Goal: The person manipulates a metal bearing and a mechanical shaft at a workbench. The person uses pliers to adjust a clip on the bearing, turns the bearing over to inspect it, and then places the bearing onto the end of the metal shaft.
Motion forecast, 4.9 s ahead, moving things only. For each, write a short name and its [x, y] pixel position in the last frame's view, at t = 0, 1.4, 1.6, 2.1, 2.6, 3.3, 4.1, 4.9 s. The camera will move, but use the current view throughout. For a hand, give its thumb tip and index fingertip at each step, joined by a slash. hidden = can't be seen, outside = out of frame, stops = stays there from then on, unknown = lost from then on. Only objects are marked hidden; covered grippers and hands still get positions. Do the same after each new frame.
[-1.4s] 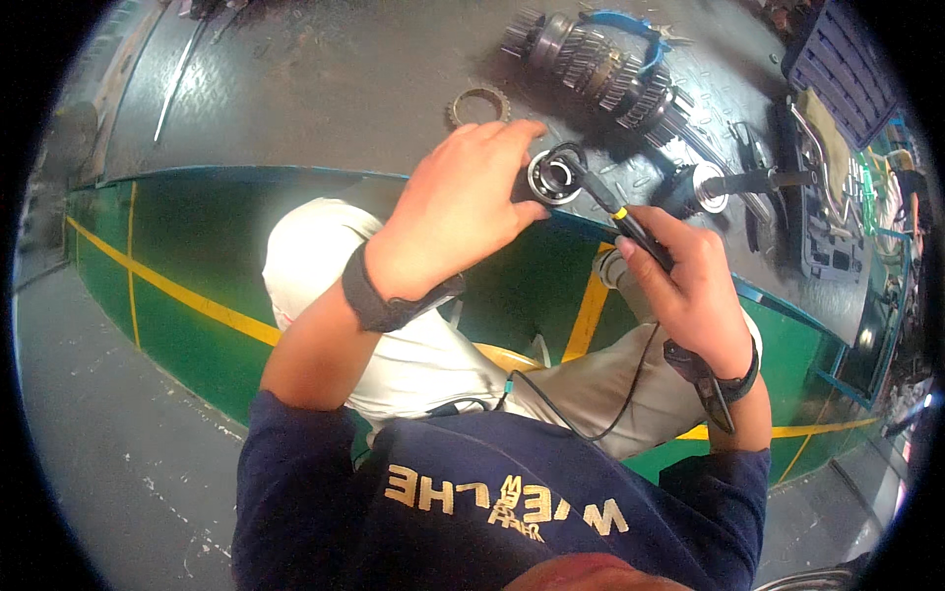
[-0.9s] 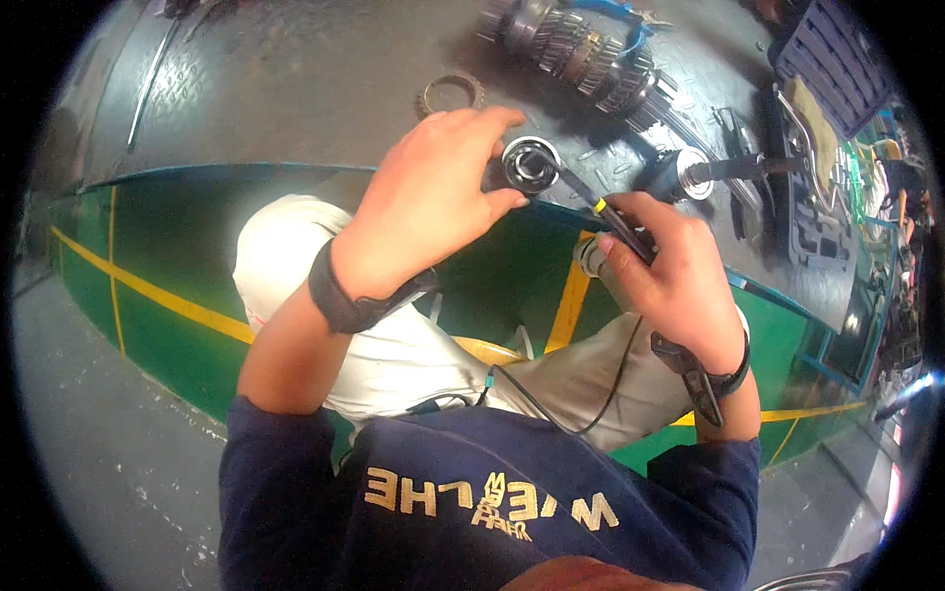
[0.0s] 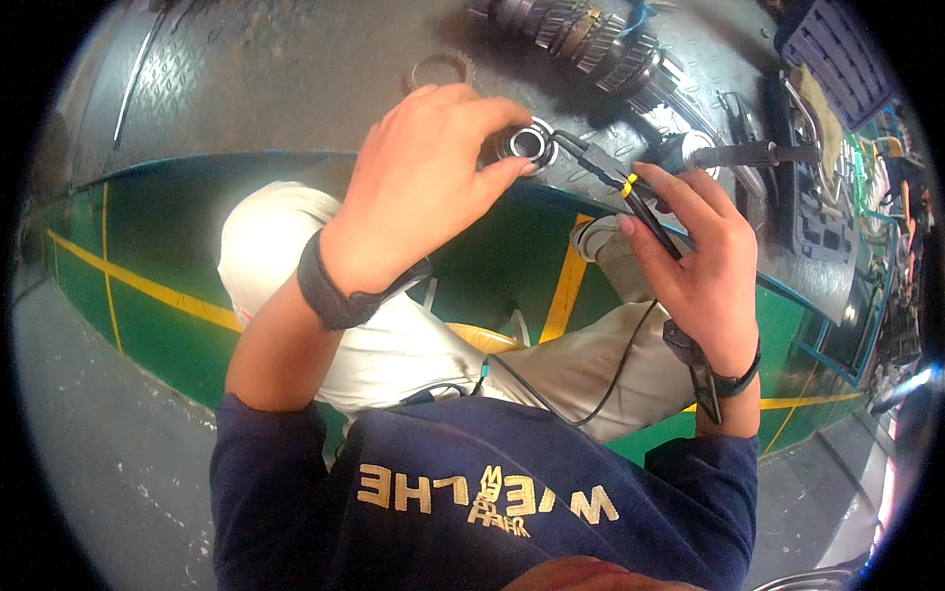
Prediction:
metal ball bearing: [526, 145] [531, 143] [528, 142] [527, 141] [529, 143] [542, 129] stops
black and yellow snap-ring pliers: [623, 180] [620, 180] [621, 171] [592, 162] [592, 172] [622, 158] [672, 152] [453, 143]
left hand: [513, 161]/[516, 116] [508, 185]/[513, 125] [503, 183]/[514, 122] [481, 170]/[489, 106] [493, 168]/[491, 106] [529, 161]/[520, 90] [564, 173]/[548, 105] [472, 161]/[489, 183]
right hand: [634, 223]/[645, 173] [635, 223]/[647, 179] [634, 214]/[649, 171] [610, 204]/[619, 152] [606, 210]/[616, 161] [624, 203]/[645, 155] [648, 211]/[650, 166] [721, 158]/[705, 103]

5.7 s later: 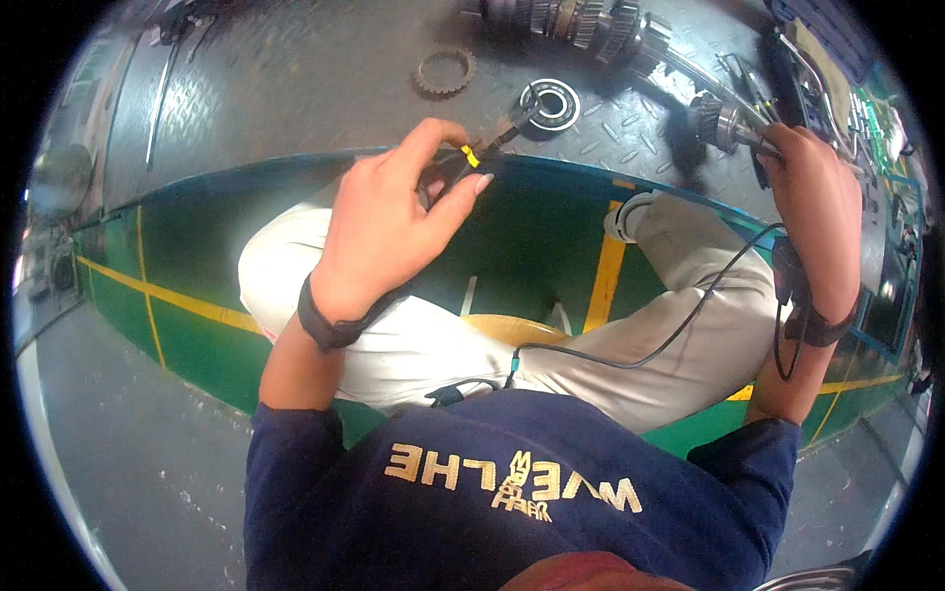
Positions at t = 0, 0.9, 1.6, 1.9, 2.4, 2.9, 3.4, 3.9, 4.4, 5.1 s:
black and yellow snap-ring pliers: [475, 152] [467, 144] [474, 145] [474, 145] [476, 145] [450, 122] [514, 186] [548, 194] [547, 188] [544, 196]
short metal shaft with helical gear: [737, 130] [725, 134] [630, 103] [602, 84] [578, 84] [607, 79] [641, 69] [635, 70] [634, 79] [633, 86]
left hand: [481, 184]/[461, 154] [459, 172]/[447, 137] [460, 173]/[451, 140] [463, 174]/[450, 138] [465, 173]/[451, 149] [437, 155]/[426, 111] [476, 173]/[546, 197] [543, 209]/[568, 224] [547, 195]/[567, 217] [545, 207]/[562, 225]
right hand: [780, 156]/[775, 143] [765, 167]/[767, 142] [662, 133]/[638, 184] [640, 114]/[624, 161] [613, 118]/[607, 155] [644, 110]/[627, 148] [672, 104]/[648, 133] [667, 104]/[641, 139] [666, 112]/[643, 153] [665, 116]/[643, 155]

